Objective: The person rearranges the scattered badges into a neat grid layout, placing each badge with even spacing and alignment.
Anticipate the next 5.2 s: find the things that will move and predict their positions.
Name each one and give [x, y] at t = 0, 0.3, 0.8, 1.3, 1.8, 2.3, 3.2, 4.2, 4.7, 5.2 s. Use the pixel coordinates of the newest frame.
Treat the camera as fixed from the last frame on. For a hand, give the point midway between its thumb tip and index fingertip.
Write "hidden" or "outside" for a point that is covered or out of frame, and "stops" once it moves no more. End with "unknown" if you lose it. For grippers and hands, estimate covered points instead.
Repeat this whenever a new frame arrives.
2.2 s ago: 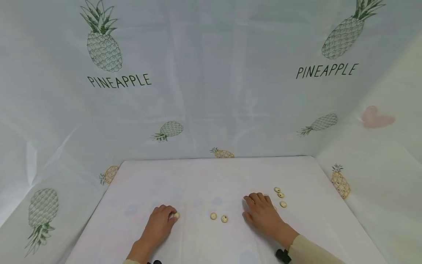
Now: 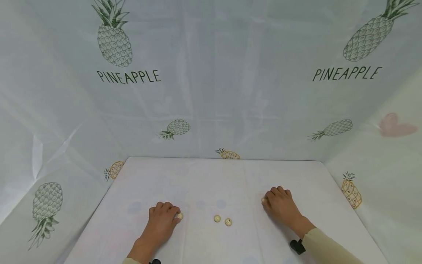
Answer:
round cream badge: [264, 200] [262, 200] [262, 200] [260, 200] [254, 191] [245, 179] stops
right hand: [269, 204] [268, 203] [267, 204] [266, 202] [260, 193] [250, 181] [247, 182] [248, 181] [258, 184] [271, 196]

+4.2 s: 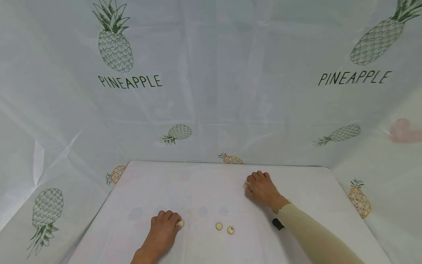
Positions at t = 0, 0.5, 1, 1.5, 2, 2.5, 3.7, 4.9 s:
round cream badge: hidden hidden [276, 210] [276, 210] [274, 209] [275, 208] [271, 208] [257, 198]
right hand: [251, 187] [261, 191] [275, 203] [279, 213] [278, 214] [279, 213] [275, 211] [262, 201]

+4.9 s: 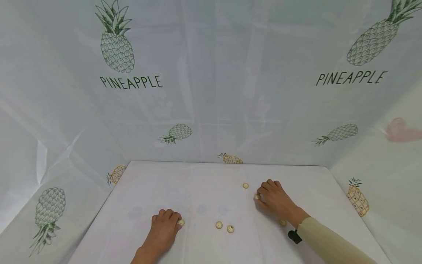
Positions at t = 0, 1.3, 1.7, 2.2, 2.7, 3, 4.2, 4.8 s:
round cream badge: [256, 197] [237, 184] stops
right hand: [261, 199] [240, 187] [237, 187] [237, 189] [236, 188] [236, 189] [244, 189] [263, 197]

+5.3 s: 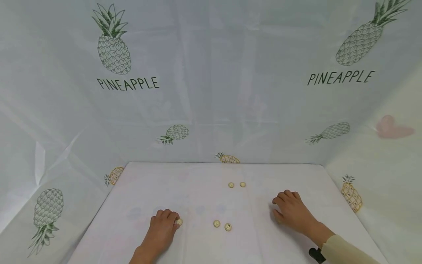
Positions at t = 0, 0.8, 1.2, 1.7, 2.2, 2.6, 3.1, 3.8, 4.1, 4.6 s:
round cream badge: hidden hidden [276, 218] [275, 217] [272, 216] [272, 217] [266, 210] [249, 196] [242, 187] [227, 183]
right hand: [277, 210] [280, 222] [281, 224] [279, 223] [277, 222] [277, 222] [270, 214] [254, 199] [246, 190] [231, 186]

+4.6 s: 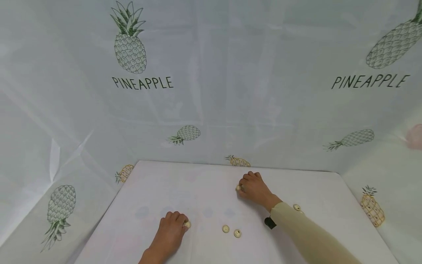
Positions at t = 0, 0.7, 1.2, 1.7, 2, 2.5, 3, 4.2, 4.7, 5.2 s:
round cream badge: [238, 188] [227, 188] stops
right hand: [242, 191] [230, 191] [230, 191] [230, 190] [234, 190] [240, 198] [245, 213] [240, 236] stops

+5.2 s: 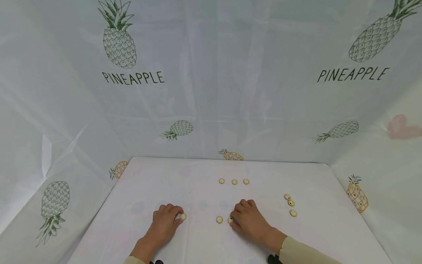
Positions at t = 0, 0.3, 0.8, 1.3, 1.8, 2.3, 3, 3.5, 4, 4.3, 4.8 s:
round cream badge with dark mark: [231, 220] [233, 220] [232, 219] [233, 218] [248, 200] [251, 193] [248, 193] [248, 193] [249, 193] [248, 193] hidden
right hand: [233, 224] [234, 225] [235, 224] [236, 221] [251, 204] [254, 195] [251, 196] [251, 196] [251, 195] [251, 195] [247, 197]

